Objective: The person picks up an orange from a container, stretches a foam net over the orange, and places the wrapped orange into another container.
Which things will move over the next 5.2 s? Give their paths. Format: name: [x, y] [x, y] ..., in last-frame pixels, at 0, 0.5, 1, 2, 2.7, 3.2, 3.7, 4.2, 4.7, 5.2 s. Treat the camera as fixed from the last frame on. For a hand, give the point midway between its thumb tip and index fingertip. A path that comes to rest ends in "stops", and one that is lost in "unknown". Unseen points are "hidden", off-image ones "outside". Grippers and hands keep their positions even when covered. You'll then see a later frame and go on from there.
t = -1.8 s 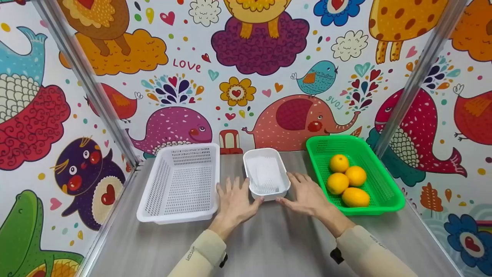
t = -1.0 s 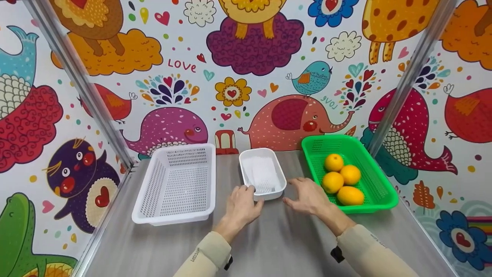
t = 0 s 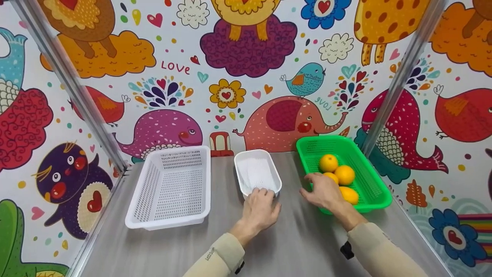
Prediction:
orange: [349, 195] hidden hidden [341, 194] [342, 194] [341, 193] [343, 190] [344, 184] [339, 178] [325, 178]
left hand: [275, 205] [290, 206] [306, 207] [323, 210] [325, 209] [326, 208] [326, 208] [323, 209] [313, 205] [301, 200]
right hand: [302, 188] [320, 187] [332, 188] [340, 197] [338, 201] [336, 201] [338, 197] [339, 189] [332, 181] [319, 179]

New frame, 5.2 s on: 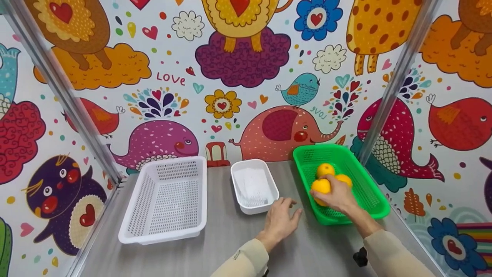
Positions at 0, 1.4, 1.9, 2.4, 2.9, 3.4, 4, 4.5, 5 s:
orange: [322, 188] [275, 206] [265, 219] [262, 229] [263, 232] stops
left hand: [298, 211] [269, 210] [263, 222] [260, 232] [257, 231] [248, 205] [247, 191] stops
right hand: [316, 189] [270, 210] [261, 222] [258, 233] stops

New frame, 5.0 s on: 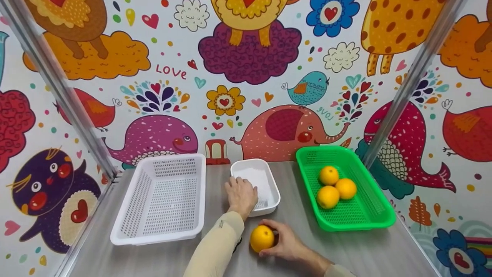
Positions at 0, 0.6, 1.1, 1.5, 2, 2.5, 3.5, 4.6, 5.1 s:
white foam net: [257, 185] [257, 184] [258, 181] [258, 179] [260, 179] [260, 188] [264, 207] [258, 216] [265, 217]
left hand: [250, 190] [252, 189] [254, 185] [252, 186] [253, 188] [251, 196] [263, 222] [256, 216] [257, 217]
right hand: [260, 241] [260, 240] [259, 241] [259, 241] [263, 227] [262, 218] [271, 208] [264, 209] unknown

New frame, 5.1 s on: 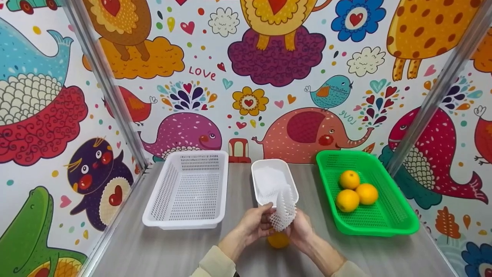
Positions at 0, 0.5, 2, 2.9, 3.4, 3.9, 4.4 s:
orange: [278, 238] [278, 238] [278, 238] [280, 235] [281, 234] [278, 229] [277, 227]
white foam net: [283, 210] [281, 209] [281, 228] [281, 232] [282, 233] [278, 227] [277, 226]
left hand: [275, 212] [271, 209] [268, 221] [267, 227] [267, 228] [264, 224] [265, 225]

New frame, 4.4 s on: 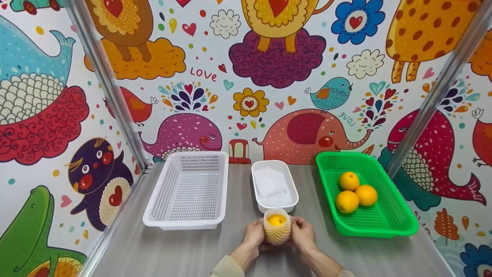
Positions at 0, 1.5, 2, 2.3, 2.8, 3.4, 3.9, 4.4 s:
orange: [277, 228] [277, 221] [273, 220] [270, 218] [271, 221] [274, 222] [272, 221] [267, 218]
white foam net: [277, 227] [278, 222] [273, 220] [271, 218] [271, 222] [274, 222] [273, 222] [269, 219]
left hand: [265, 225] [267, 218] [276, 223] [271, 221] [271, 219] [268, 218] [273, 224] [268, 220]
right hand: [288, 224] [285, 224] [281, 226] [282, 221] [276, 218] stops

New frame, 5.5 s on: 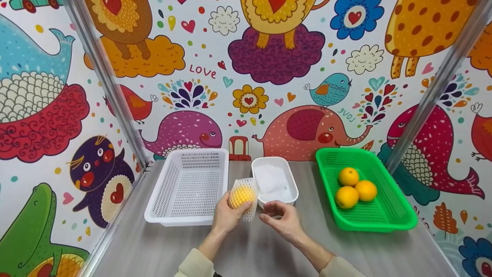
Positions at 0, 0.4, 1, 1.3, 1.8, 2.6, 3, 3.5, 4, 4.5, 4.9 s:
orange: [242, 199] [230, 190] [209, 181] [203, 179] [197, 177] [205, 175] [206, 170] [213, 176] [212, 178] [212, 177] [205, 176]
white foam net: [244, 199] [232, 190] [211, 179] [205, 178] [198, 176] [206, 176] [208, 170] [214, 175] [213, 177] [212, 176] [206, 174]
left hand: [245, 201] [232, 194] [212, 184] [204, 181] [198, 181] [205, 179] [207, 174] [216, 178] [215, 181] [207, 180] [207, 174]
right hand: [261, 216] [250, 221] [236, 226] [227, 226] [222, 224] [218, 221] [216, 219] [218, 218] [217, 218] [218, 220] [231, 216]

